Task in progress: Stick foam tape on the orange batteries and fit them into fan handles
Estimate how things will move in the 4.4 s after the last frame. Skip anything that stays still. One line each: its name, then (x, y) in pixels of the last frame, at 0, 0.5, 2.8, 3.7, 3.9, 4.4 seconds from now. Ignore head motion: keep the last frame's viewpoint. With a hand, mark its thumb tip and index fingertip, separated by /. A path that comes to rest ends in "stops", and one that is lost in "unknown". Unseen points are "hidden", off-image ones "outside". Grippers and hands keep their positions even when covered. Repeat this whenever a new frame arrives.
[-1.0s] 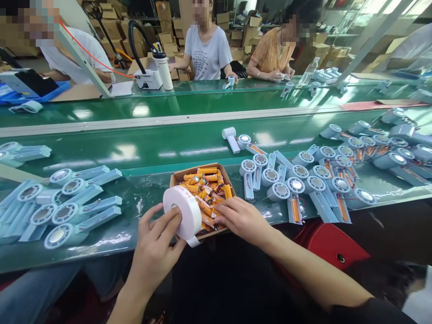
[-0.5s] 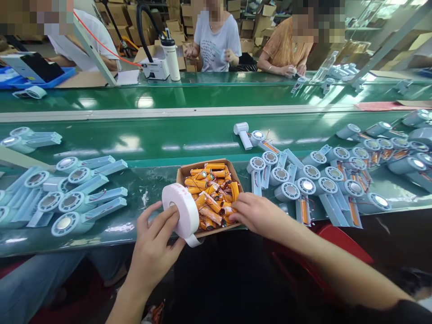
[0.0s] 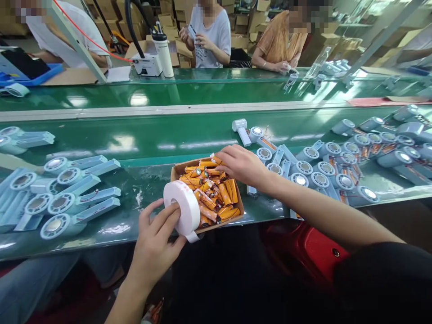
white foam tape roll: (182, 207) (188, 208) (195, 184) stops
orange battery: (216, 161) (228, 188) hidden (209, 144) (212, 148) (216, 143)
left hand: (180, 222)/(183, 212) (182, 222)/(190, 211) (191, 144)/(196, 146) (210, 139)/(206, 137) (210, 139)/(208, 136) (215, 138)/(213, 135)
right hand: (213, 171)/(215, 167) (228, 194)/(216, 170) unknown

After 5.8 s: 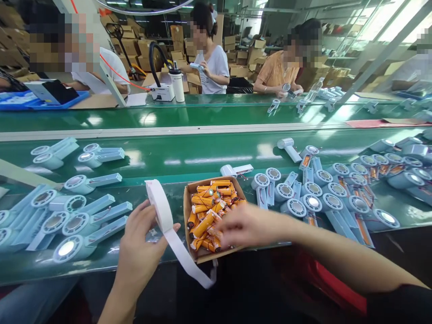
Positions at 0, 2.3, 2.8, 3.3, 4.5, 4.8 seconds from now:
white foam tape roll: (159, 205) (220, 221) (219, 205) stops
orange battery: (215, 230) (330, 152) (311, 158) (298, 162) (206, 149) (214, 146)
light blue handheld fan: hidden hidden (98, 205) (157, 159) (204, 150) (207, 149)
left hand: (173, 221)/(167, 209) (231, 228)/(235, 214) (108, 195)/(105, 193) (158, 159)/(158, 165) (202, 145)/(200, 150) unknown
right hand: (220, 248)/(219, 244) (323, 143)/(336, 149) unknown

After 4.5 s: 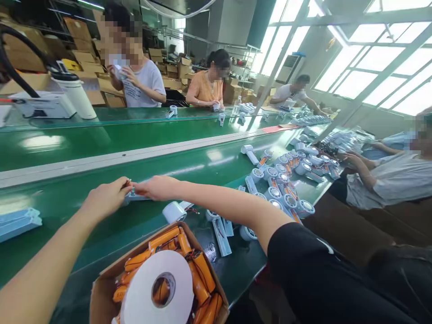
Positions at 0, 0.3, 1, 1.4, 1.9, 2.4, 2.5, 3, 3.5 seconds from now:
white foam tape roll: (158, 292) (158, 292) (158, 292) (158, 292) (158, 292) (158, 292) (158, 292) (158, 292) (174, 296)
orange battery: hidden hidden hidden (189, 168) (198, 171) stops
orange battery: (137, 189) (148, 183) (173, 169) stops
light blue handheld fan: (176, 211) (176, 211) (188, 200) (186, 175) (190, 178) stops
light blue handheld fan: (132, 193) (136, 191) (162, 179) stops
pair of light blue handheld fans: (220, 227) (220, 227) (220, 227) (220, 227) (123, 263) hidden outside outside outside
light blue handheld fan: hidden hidden (251, 180) (256, 178) (234, 182) (174, 195) (56, 266) outside outside
right hand: (147, 198)/(138, 194) (144, 200)/(139, 195) (256, 180)/(246, 173) (264, 180)/(254, 172) unknown

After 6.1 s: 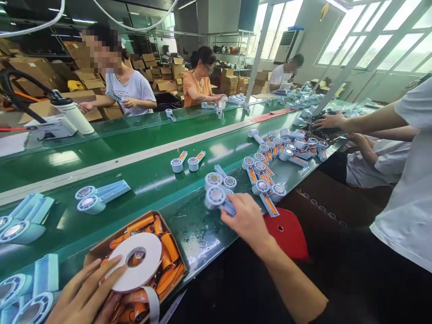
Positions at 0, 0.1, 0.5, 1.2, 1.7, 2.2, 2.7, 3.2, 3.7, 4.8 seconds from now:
white foam tape roll: hidden (133, 263) (105, 288) outside outside outside outside (157, 280) (156, 266) (169, 272)
orange battery: hidden hidden hidden (102, 312) (47, 284) outside (103, 315) (181, 213) hidden hidden
pair of light blue handheld fans: (218, 193) (199, 200) (191, 208) stops
right hand: (225, 207)/(221, 198) (209, 214)/(206, 205) (153, 307)/(156, 285) (129, 299)/(125, 289) (87, 283)/(81, 268) (80, 316)/(83, 296) (122, 304)/(120, 277) (173, 223)/(184, 206) unknown

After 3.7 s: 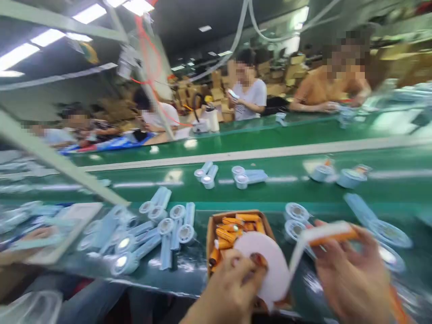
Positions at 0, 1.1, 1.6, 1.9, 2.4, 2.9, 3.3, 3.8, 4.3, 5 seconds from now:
white foam tape roll: (260, 267) (262, 281) (232, 242) (232, 242) (232, 242) (232, 242) (232, 242) (232, 242) (228, 245) (219, 252)
orange battery: hidden hidden hidden hidden (362, 237) (287, 180) (290, 183) (293, 190) (305, 188) (324, 183)
light blue handheld fan: (247, 180) (247, 180) (247, 180) (247, 180) (278, 178) (282, 181) (283, 183) (293, 182) (293, 174) (333, 177)
left hand: (260, 295)/(262, 270) (244, 300)/(253, 282) (250, 193)/(249, 189) (270, 184)/(261, 180) (263, 184)/(267, 186) (268, 186)/(269, 188) (273, 187)/(273, 188) (285, 179)/(284, 180) (270, 184)/(273, 180) (212, 270)/(216, 258)

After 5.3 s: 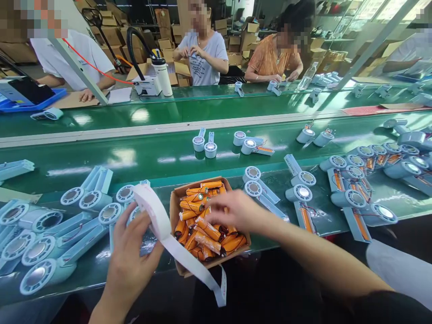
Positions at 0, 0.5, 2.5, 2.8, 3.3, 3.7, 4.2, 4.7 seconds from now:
white foam tape roll: (152, 212) (187, 214) (196, 213) (204, 206) stops
orange battery: hidden (211, 192) (368, 143) (369, 163) (317, 156) (211, 159) hidden hidden
light blue handheld fan: (245, 139) (245, 139) (245, 139) (274, 130) (206, 138) (204, 162) (207, 162) (212, 162)
left hand: (158, 231)/(160, 214) (181, 231)/(188, 220) (198, 222)/(202, 208) (260, 140)/(270, 137) (202, 145)/(206, 146) (204, 157)/(203, 160) (208, 155)/(209, 157) (217, 154)/(212, 155)
right hand: (202, 228)/(208, 225) (213, 193)/(209, 191) (376, 133)/(395, 118) (369, 164)/(384, 149) (309, 160)/(313, 148) (206, 160)/(206, 157) (211, 166)/(207, 159) (211, 159)/(213, 164)

